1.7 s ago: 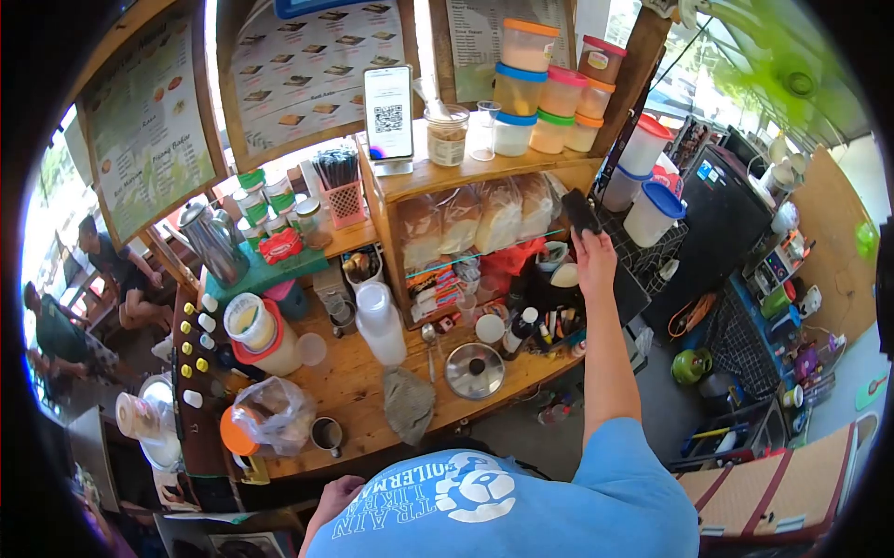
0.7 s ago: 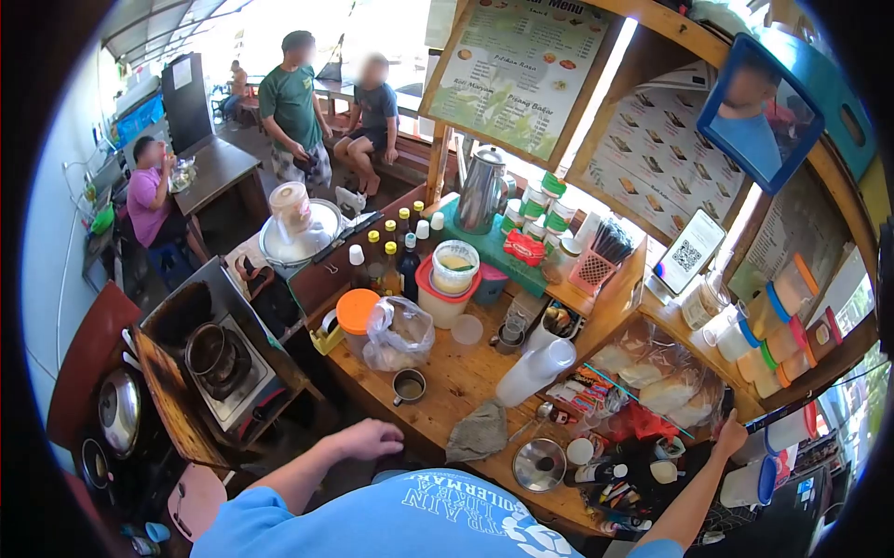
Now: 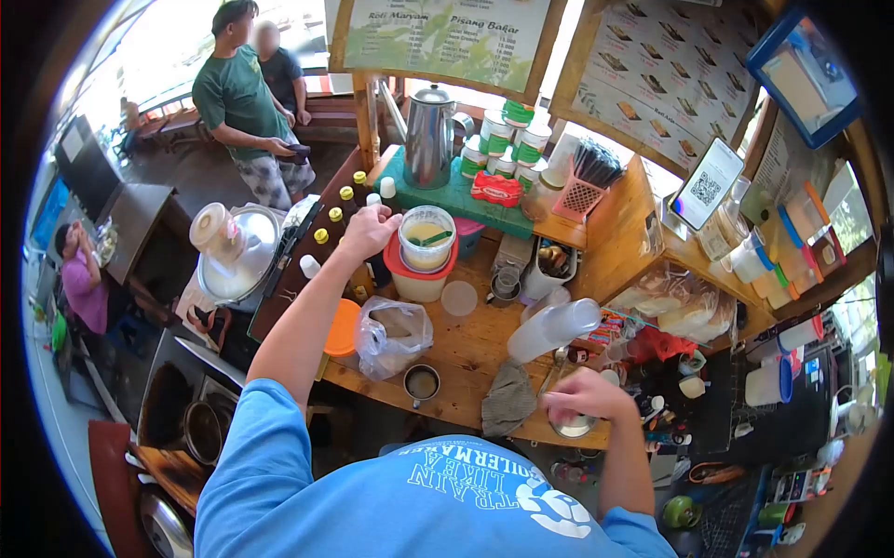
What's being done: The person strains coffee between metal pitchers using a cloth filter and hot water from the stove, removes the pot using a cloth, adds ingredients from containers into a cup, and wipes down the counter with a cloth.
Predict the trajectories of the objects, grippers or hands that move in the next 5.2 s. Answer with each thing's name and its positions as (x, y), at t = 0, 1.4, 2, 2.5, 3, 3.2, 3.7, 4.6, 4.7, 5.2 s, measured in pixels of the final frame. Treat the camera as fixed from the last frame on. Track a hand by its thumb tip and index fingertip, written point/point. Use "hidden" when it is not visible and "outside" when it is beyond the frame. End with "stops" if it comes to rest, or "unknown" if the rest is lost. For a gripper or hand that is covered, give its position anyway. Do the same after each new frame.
white tub with green scoop: (426, 234) (428, 236) (428, 235) (430, 234) (473, 259) (489, 289) (483, 318) stops
translucent plastic bag: (393, 336) (393, 336) (393, 336) (393, 336) (393, 336) (393, 336) (393, 336) (393, 333) (394, 328) (409, 359)
left hand: (399, 218)/(387, 214) (408, 209)/(412, 231) (410, 207)/(415, 225) (406, 211)/(419, 220) (450, 231)/(462, 244) (471, 261)/(477, 275) (472, 291)/(465, 308) (381, 301)/(375, 302) (377, 286)/(375, 291) (338, 362)/(329, 355)
right hand: (547, 399)/(555, 413) (497, 362)/(506, 347) (450, 241)/(442, 241) (443, 250)/(445, 241) (486, 280)/(489, 265) (500, 307)/(496, 295) (492, 328)/(499, 328) (418, 330)/(442, 313) (431, 333)/(443, 332) (514, 266)/(499, 242)

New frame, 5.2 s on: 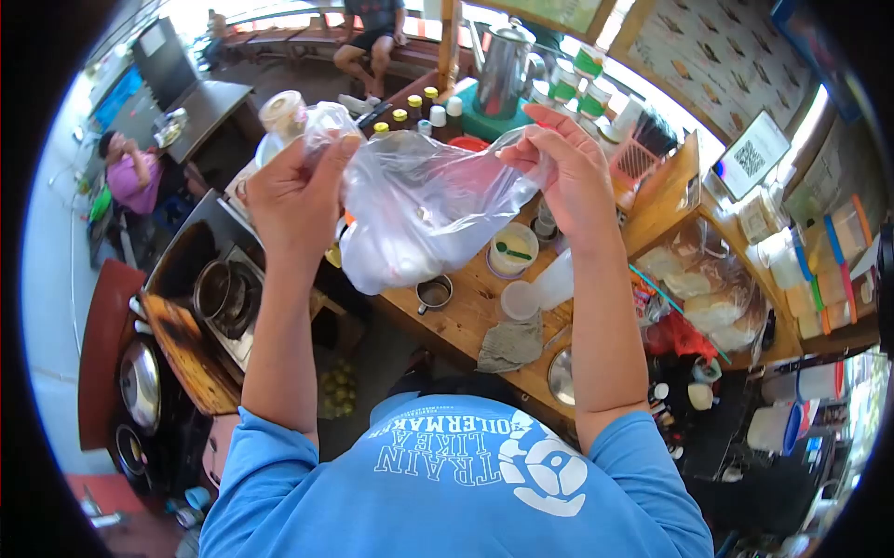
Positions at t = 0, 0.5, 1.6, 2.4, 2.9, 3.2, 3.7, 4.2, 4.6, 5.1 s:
translucent plastic bag: (419, 209) (343, 424) (287, 548) (248, 544) (257, 544) (260, 547) (253, 551) hidden hidden hidden
left hand: (349, 142)/(345, 143) (265, 465)/(243, 476) outside outside outside outside outside (267, 524)/(266, 524) (307, 486)/(302, 479) (413, 337)/(399, 324)
right hand: (533, 128)/(526, 114) (237, 440)/(200, 405) (262, 539)/(255, 532) (274, 485)/(269, 470) (301, 469)/(300, 452) (314, 469)/(317, 453) (322, 478)/(323, 465) (335, 500)/(352, 501) (445, 437)/(454, 435) (494, 368)/(494, 348)

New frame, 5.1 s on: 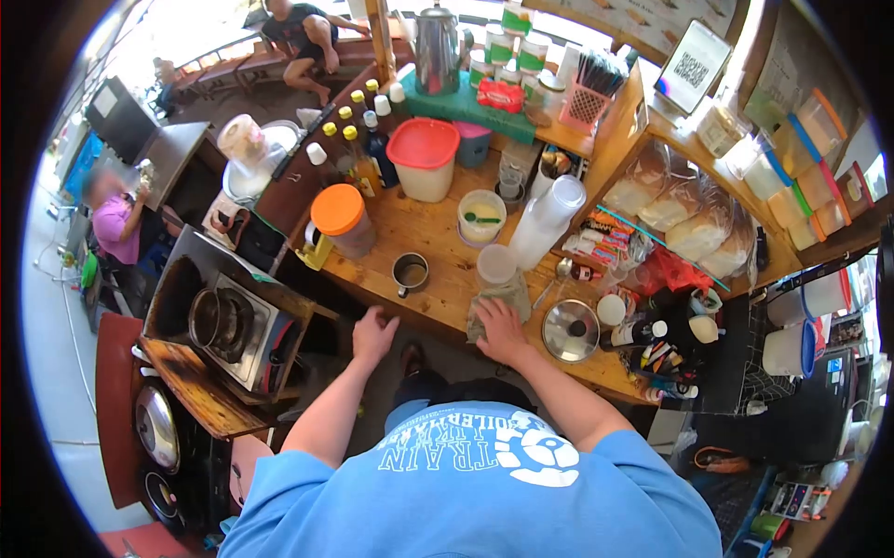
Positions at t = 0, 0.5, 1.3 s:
gray-green cloth: (500, 306) (504, 312) (524, 325)
left hand: (396, 320)/(381, 310) (398, 275)/(391, 282) (385, 282)/(381, 280)
right hand: (481, 336)/(477, 315) (491, 336)/(493, 319) (509, 330)/(504, 309)

